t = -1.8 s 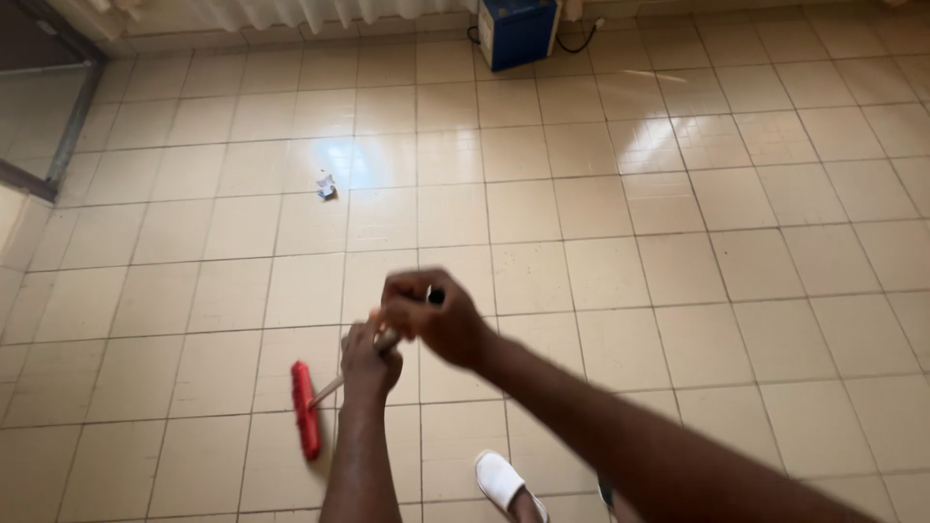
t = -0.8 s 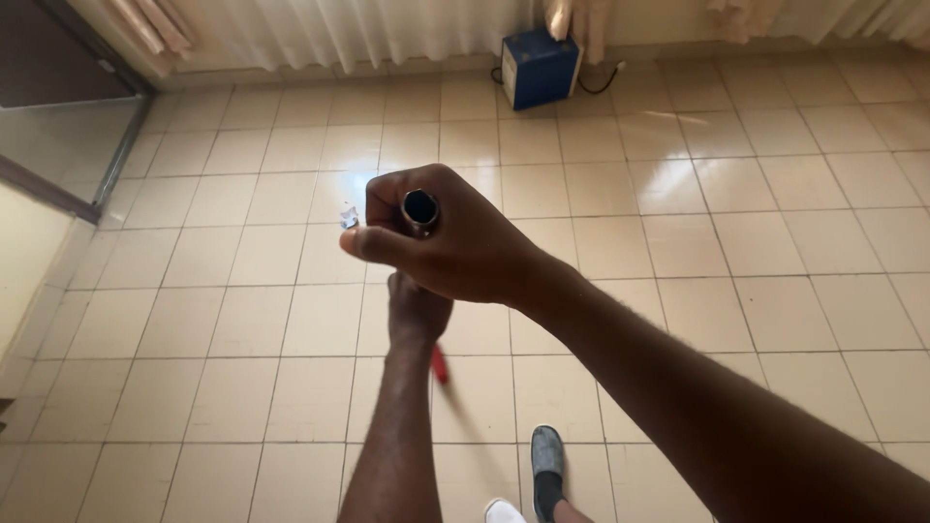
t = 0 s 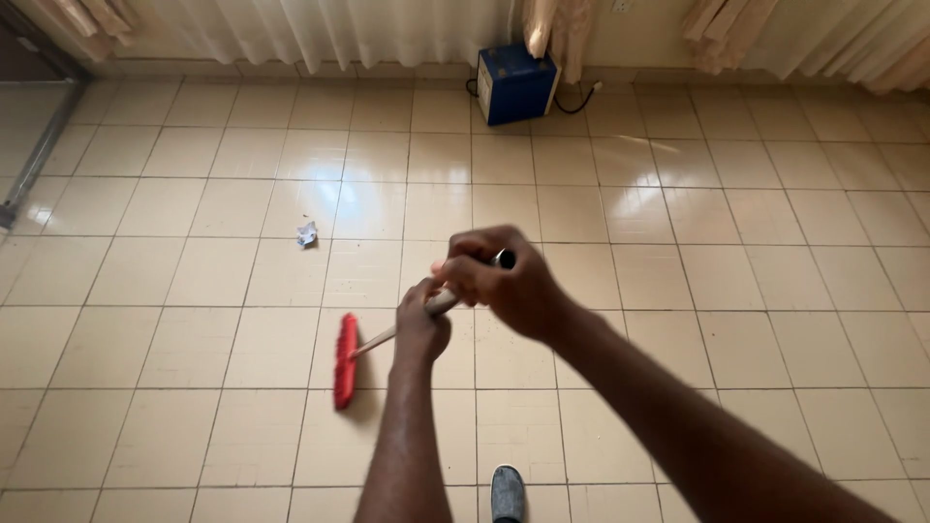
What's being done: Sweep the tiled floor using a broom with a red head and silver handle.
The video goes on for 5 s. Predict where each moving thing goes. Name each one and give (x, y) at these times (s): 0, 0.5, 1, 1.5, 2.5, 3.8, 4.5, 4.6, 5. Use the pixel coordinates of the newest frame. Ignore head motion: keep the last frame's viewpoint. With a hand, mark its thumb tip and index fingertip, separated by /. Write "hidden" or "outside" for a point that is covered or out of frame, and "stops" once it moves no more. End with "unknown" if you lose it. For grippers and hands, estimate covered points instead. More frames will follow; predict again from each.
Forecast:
broom with red head and silver handle: (436, 304) (405, 209) (157, 267) (186, 275) (241, 187) (236, 35) (60, 174) (115, 146) (141, 96)
crumpled white paper scrap: (307, 234) (307, 234) (307, 234) (307, 234) (307, 234) (307, 234) (307, 234) (307, 234) (89, 111)
left hand: (432, 307)/(443, 281) (429, 232)/(424, 223) (205, 276)/(225, 276) (231, 288)/(244, 276) (276, 210)/(291, 195) (294, 112)/(299, 117) (161, 193)/(164, 191) (162, 173)/(177, 166) (196, 124)/(209, 121)
right hand: (438, 272)/(464, 295) (308, 211)/(359, 237) (62, 219)/(104, 248) (116, 222)/(148, 243) (181, 121)/(204, 143) outside/(175, 14) (43, 125)/(55, 140) (55, 94)/(64, 109) (63, 24)/(62, 42)

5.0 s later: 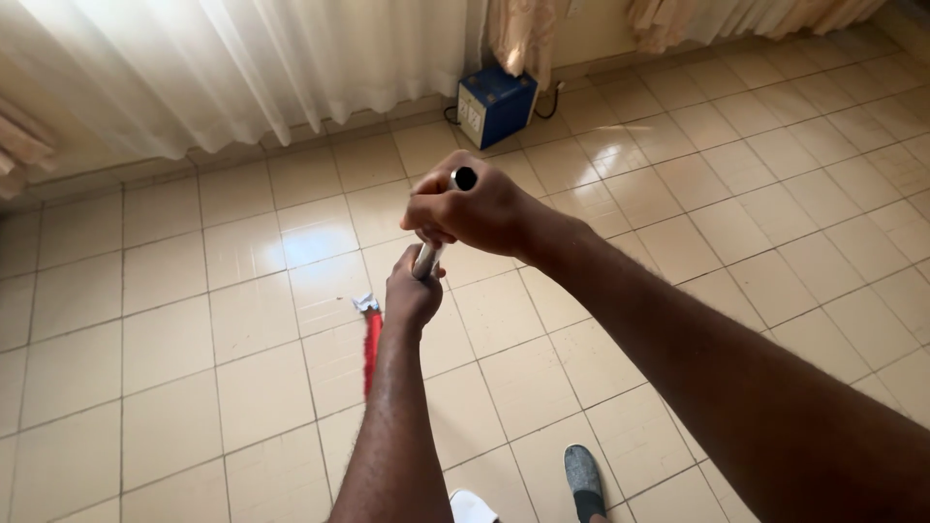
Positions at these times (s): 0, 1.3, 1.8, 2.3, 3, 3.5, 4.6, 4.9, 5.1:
broom with red head and silver handle: (424, 263) (332, 234) (397, 133) (121, 156) outside outside outside outside outside
crumpled white paper scrap: (366, 304) hidden hidden (427, 267) stops
left hand: (431, 267)/(434, 257) (338, 256)/(338, 242) (408, 159)/(398, 147) (191, 175)/(201, 183) outside outside/(26, 230) outside (24, 190)/(42, 186) (0, 97)/(27, 102)
right hand: (412, 216)/(425, 240) (337, 176)/(357, 193) (372, 56)/(390, 67) outside outside outside outside outside outside

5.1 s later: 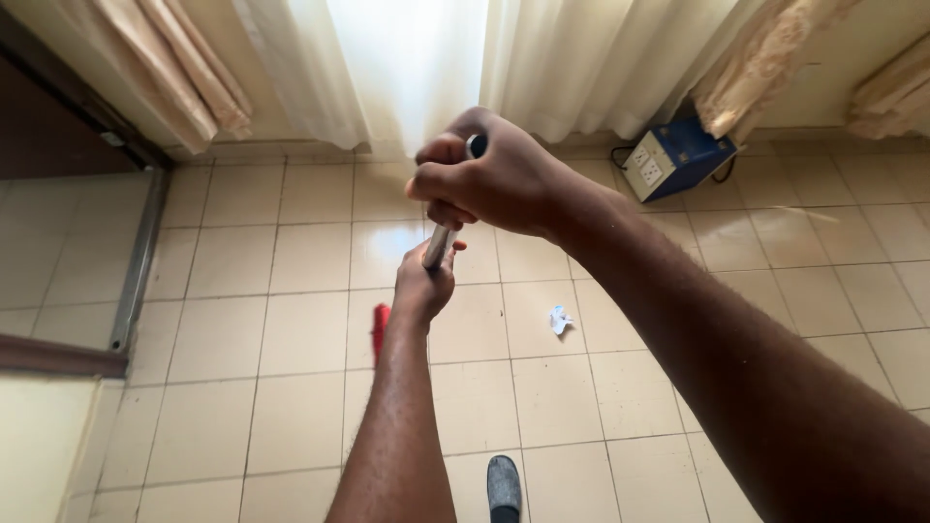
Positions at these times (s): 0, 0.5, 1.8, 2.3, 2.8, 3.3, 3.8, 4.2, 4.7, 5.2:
broom with red head and silver handle: (436, 250) (242, 195) (321, 89) (327, 138) (473, 44) outside (299, 54) outside outside (323, 10)
left hand: (448, 249)/(459, 248) (290, 207)/(297, 217) (357, 126)/(352, 139) (377, 158)/(379, 158) (490, 67)/(493, 68) (381, 17)/(384, 15) (308, 77)/(317, 76) (381, 16)/(388, 10) (364, 11)/(356, 27) (332, 40)/(342, 36)
right hand: (411, 186)/(469, 182) (81, 111)/(170, 134) outside/(316, 30) (375, 97)/(378, 116) outside outside (308, 16)/(306, 28) outside outside outside

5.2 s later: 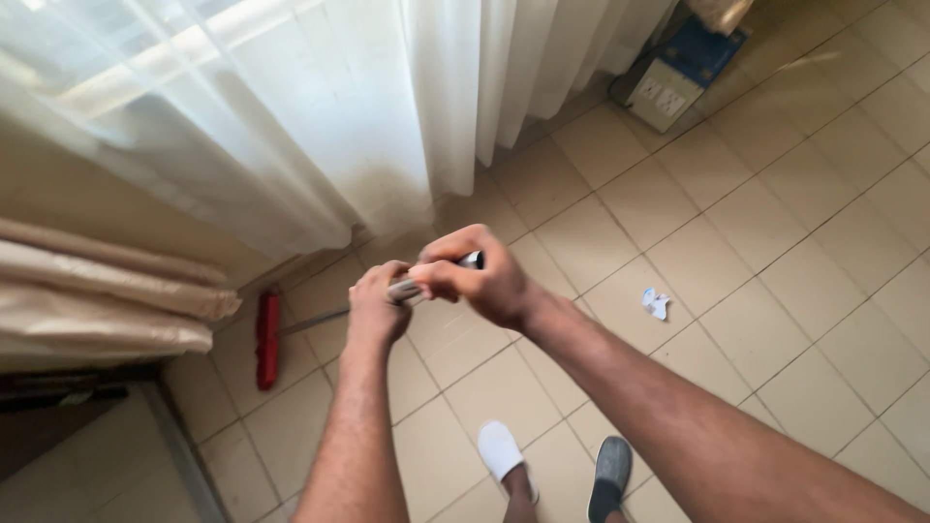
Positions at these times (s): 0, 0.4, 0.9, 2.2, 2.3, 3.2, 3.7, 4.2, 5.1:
broom with red head and silver handle: (400, 292) (618, 218) (752, 198) outside outside outside outside outside outside
left hand: (399, 294)/(408, 274) (592, 228)/(613, 212) (703, 219)/(713, 201) (924, 290)/outside (919, 306)/(927, 287) (654, 493)/(665, 457) outside outside (899, 366)/(911, 335)
right hand: (416, 276)/(432, 300) (707, 173)/(732, 215) outside outside outside outside unknown

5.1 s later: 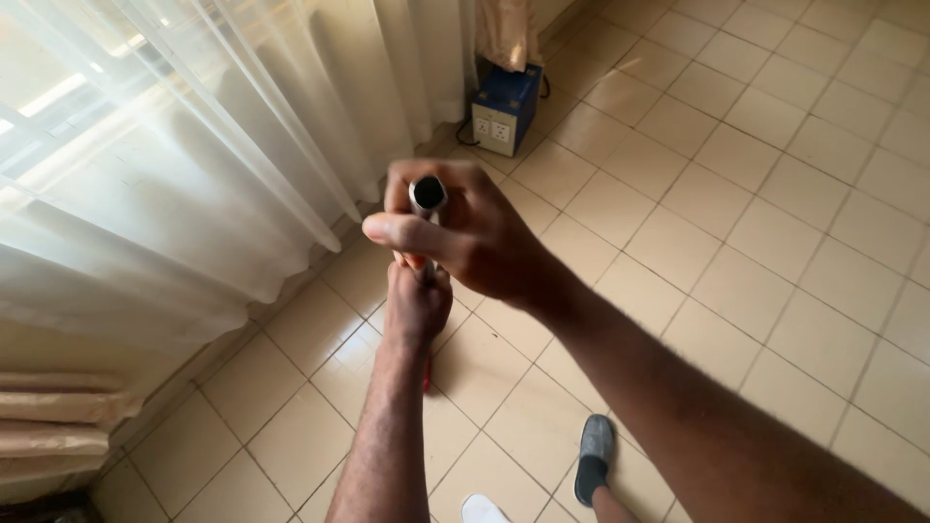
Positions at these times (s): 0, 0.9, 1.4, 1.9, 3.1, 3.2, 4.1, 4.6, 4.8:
broom with red head and silver handle: (429, 267) (616, 170) (528, 188) (448, 270) (520, 220) (542, 212) (678, 34) (579, 199) (618, 164)
left hand: (439, 268)/(443, 247) (598, 185)/(608, 178) (504, 209)/(511, 204) (439, 291)/(448, 273) (506, 242)/(514, 233) (523, 241)/(530, 225) (642, 72)/(651, 60) (552, 224)/(551, 216) (590, 193)/(598, 177)
right hand: (375, 232)/(408, 247) (624, 100)/(649, 119) (559, 117)/(578, 144) (462, 231)/(474, 246) (542, 168)/(564, 184) (571, 157)/(578, 173) outside (625, 149)/(640, 168) (665, 115)/(674, 128)

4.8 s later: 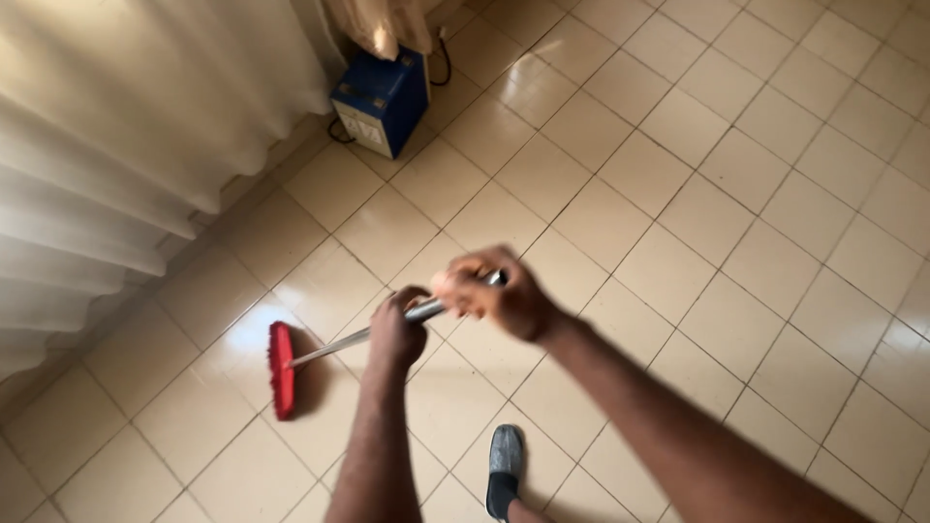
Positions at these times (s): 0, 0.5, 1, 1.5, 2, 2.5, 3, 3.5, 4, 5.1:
broom with red head and silver handle: (417, 312) (440, 185) (115, 184) (123, 244) (227, 140) (259, 91) (330, 120) outside (363, 21) outside
left hand: (411, 320)/(425, 296) (453, 207)/(470, 185) (178, 205)/(200, 183) (175, 255)/(185, 238) (282, 169)/(301, 150) (262, 131)/(256, 110) (352, 154)/(354, 130) (422, 25)/(426, 31) (373, 61)/(383, 54) outside
right hand: (443, 285)/(461, 304) (403, 93)/(467, 153) outside/(36, 150) (72, 203)/(81, 233) (131, 50)/(164, 84) (154, 50)/(183, 80) (322, 77)/(328, 101) outside outside outside

